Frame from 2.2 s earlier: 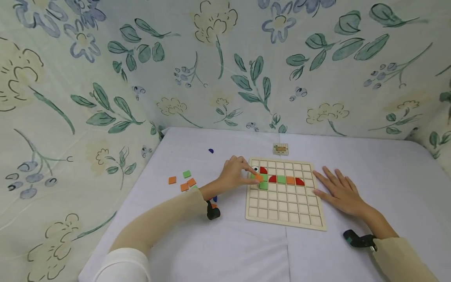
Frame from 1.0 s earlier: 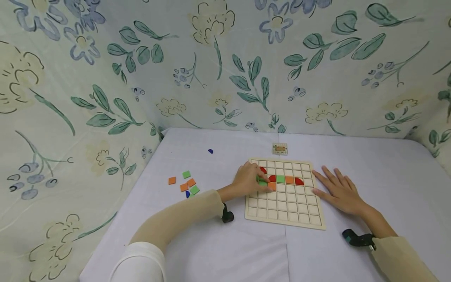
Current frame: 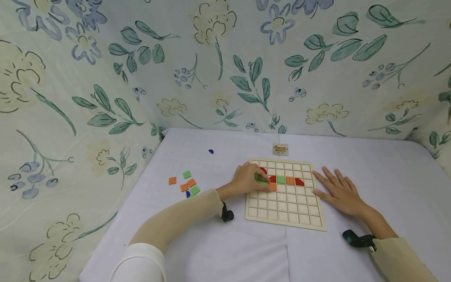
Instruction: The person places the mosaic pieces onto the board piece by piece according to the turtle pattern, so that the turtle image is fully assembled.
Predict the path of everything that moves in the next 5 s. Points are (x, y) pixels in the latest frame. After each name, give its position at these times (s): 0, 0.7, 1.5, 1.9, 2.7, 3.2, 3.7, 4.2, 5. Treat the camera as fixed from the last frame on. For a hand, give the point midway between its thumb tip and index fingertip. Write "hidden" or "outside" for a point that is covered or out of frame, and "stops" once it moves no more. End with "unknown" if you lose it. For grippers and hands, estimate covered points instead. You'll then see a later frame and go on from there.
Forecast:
orange square tile: (173, 180) (173, 180) (173, 180) (173, 180) (173, 180) (173, 180) (180, 175) (210, 171) (265, 176)
left hand: (274, 187) (227, 172) (180, 178) (172, 181) (173, 182) (173, 182) (180, 176) (211, 173) (267, 179)

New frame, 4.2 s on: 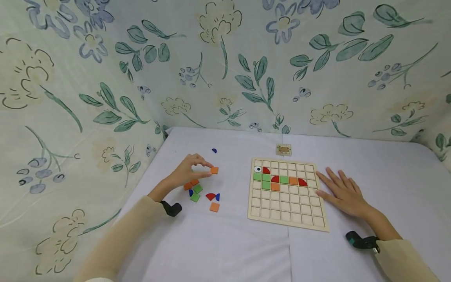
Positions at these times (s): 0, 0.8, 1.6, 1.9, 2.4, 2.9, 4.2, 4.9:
orange square tile: (214, 170) (269, 176) (287, 188) stops
left hand: (215, 172) (270, 178) (289, 190) (288, 189) (288, 189) (289, 189) (255, 166) (198, 166)

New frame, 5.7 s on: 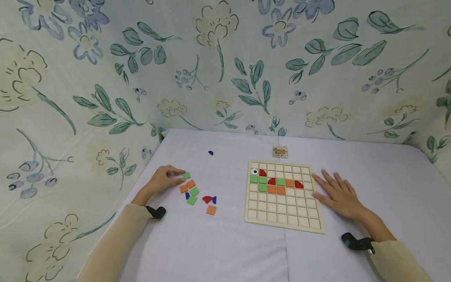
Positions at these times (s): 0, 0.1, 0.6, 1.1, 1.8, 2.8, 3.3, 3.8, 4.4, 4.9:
green square tile: (187, 175) (187, 176) (186, 174) (196, 166) (242, 170) (289, 191) stops
left hand: (187, 176) (187, 176) (187, 175) (198, 167) (245, 171) (291, 192) (295, 193) (295, 193) (294, 193) (287, 183)

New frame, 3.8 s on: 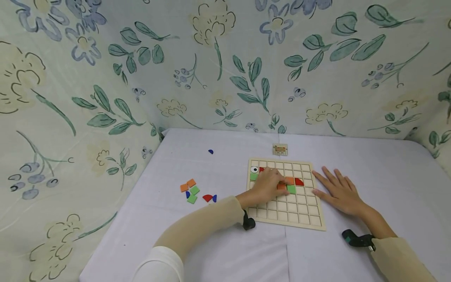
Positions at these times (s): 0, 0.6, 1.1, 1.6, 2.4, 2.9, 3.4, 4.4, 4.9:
orange square tile: (191, 183) (191, 183) (191, 183) (191, 183) (191, 183) (191, 183) (191, 182) (215, 175) (257, 173)
left hand: (295, 190) (294, 190) (287, 180) (254, 169) (203, 176) (195, 182) (194, 183) (218, 176) (261, 174)

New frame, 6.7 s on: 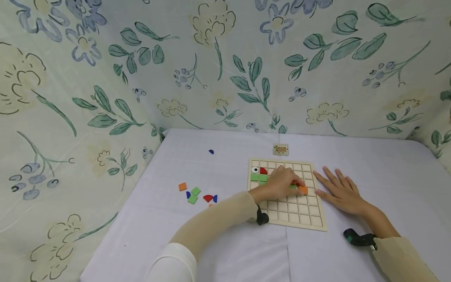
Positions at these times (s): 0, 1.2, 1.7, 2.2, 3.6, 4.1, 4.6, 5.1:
blue semicircle tile: (211, 152) (211, 152) (211, 152) (211, 152) (211, 152) (211, 151) (212, 152) (225, 151)
left hand: (309, 192) (309, 188) (293, 177) (253, 167) (213, 150) (214, 151) (215, 151) (229, 151)

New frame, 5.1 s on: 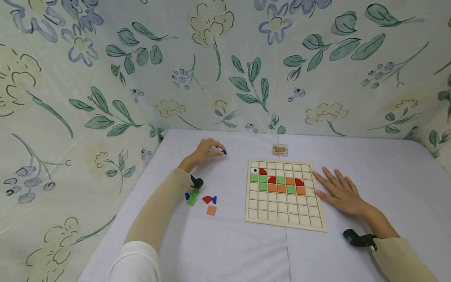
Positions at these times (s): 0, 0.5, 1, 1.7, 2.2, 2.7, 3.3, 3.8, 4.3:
blue semicircle tile: (224, 152) (256, 158) (288, 172) (311, 188) stops
left hand: (228, 152) (260, 157) (292, 172) (316, 189) (318, 193) (318, 191) (300, 177) (246, 166) (208, 171)

